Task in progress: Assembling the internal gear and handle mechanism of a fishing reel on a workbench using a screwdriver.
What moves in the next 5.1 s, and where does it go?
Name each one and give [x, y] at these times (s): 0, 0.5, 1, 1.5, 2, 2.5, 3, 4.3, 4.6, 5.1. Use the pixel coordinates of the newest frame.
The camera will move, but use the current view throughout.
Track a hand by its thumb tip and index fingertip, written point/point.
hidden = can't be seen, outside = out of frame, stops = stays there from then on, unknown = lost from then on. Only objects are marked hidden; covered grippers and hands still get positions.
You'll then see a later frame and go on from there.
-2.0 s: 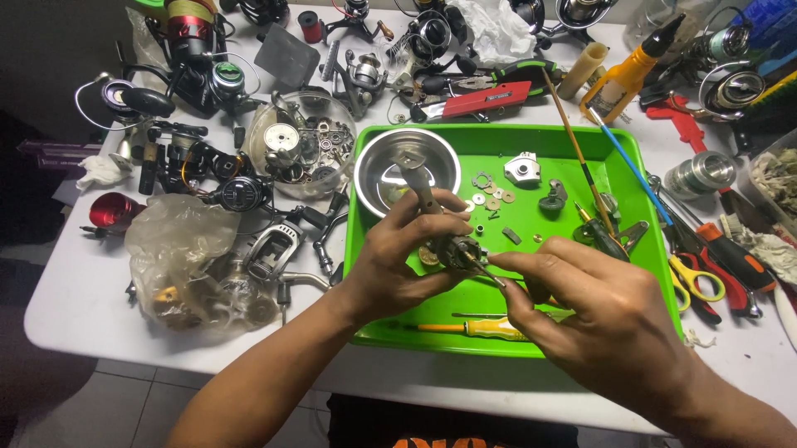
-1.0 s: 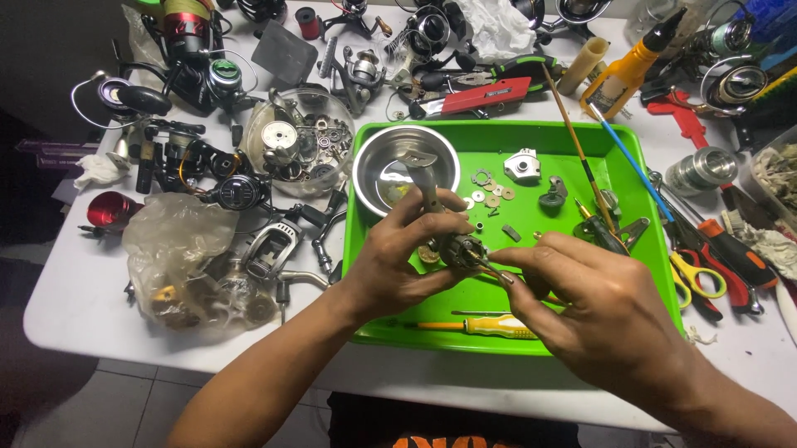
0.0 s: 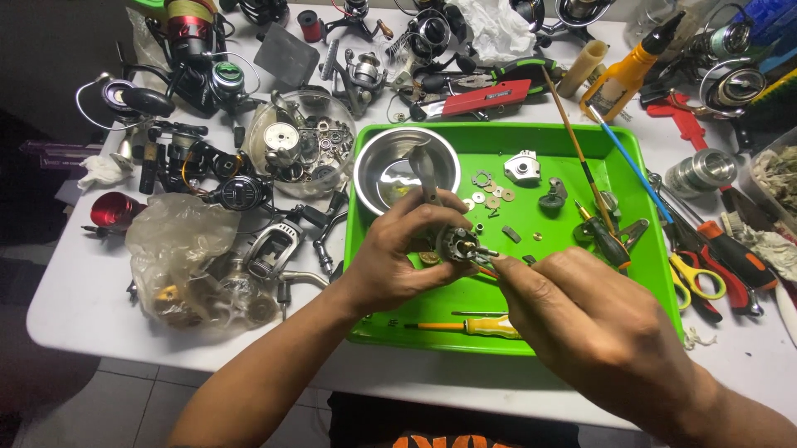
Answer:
gray fishing reel body: [452, 241] [453, 245] [448, 234] [450, 233] [451, 238] [453, 241] [453, 241] [461, 252] stops
thin metal tool: [489, 259] [490, 262] [477, 252] [475, 249] [487, 256] [485, 255] [483, 257] [493, 271] [495, 268] [498, 278]
left hand: [471, 267]/[468, 227] [471, 274]/[470, 232] [465, 266]/[459, 223] [462, 262]/[461, 220] [465, 269]/[465, 225] [468, 275]/[469, 229] [468, 273]/[468, 229] [473, 285]/[475, 241] stops
right hand: [510, 289]/[499, 265] [512, 291]/[502, 270] [501, 276]/[486, 251] [511, 283]/[484, 250] [519, 284]/[501, 254] [516, 286]/[499, 256] [513, 289]/[495, 259] [513, 301]/[502, 282] [517, 298]/[507, 277] [513, 294]/[497, 266]

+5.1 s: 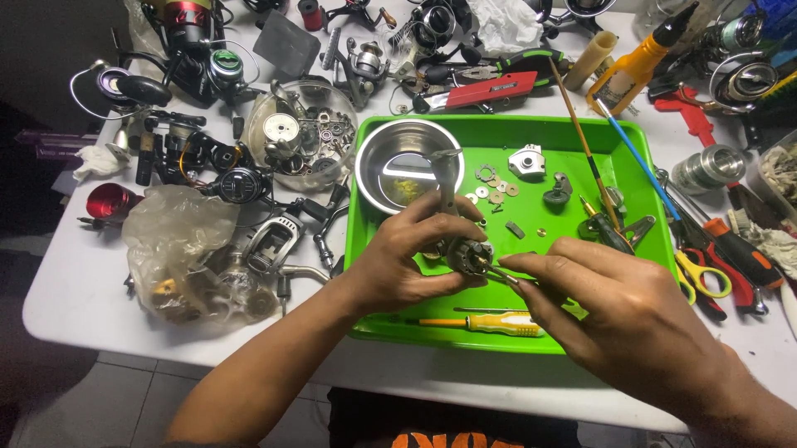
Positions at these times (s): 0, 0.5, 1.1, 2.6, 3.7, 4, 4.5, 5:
gray fishing reel body: [466, 251] [461, 242] [452, 228] [451, 223] [454, 237] [454, 238] [456, 240] [457, 246]
thin metal tool: [503, 275] [501, 252] [477, 245] [512, 259] [496, 251] [496, 253] [489, 260] [490, 268]
left hand: [479, 284]/[482, 236] [476, 273]/[476, 229] [467, 259]/[465, 214] [463, 258]/[458, 209] [470, 266]/[471, 221] [471, 267]/[472, 222] [472, 268]/[474, 226] [473, 272]/[476, 232]
right hand: [518, 291]/[502, 263] [512, 281]/[508, 263] [504, 273]/[486, 247] [526, 267]/[517, 238] [516, 265]/[506, 245] [517, 268]/[511, 249] [512, 274]/[504, 256] [512, 281]/[504, 263]

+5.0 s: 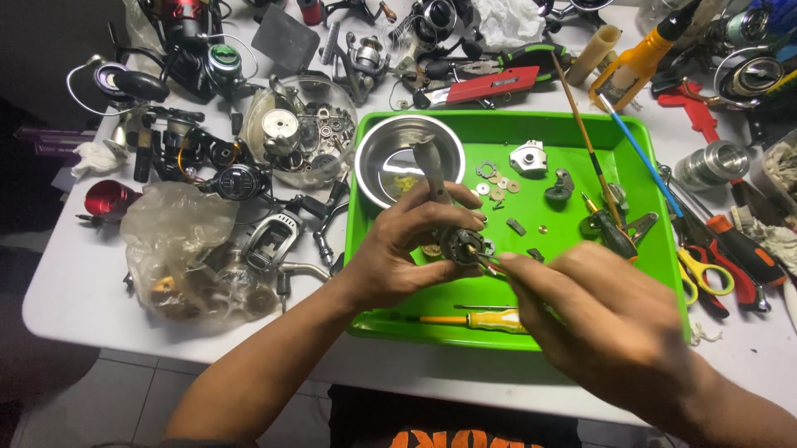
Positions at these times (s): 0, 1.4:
thin metal tool: [492, 265] [520, 203]
left hand: [475, 269]/[477, 229] [460, 277]/[482, 242]
right hand: [514, 279]/[506, 260] [547, 242]/[514, 231]

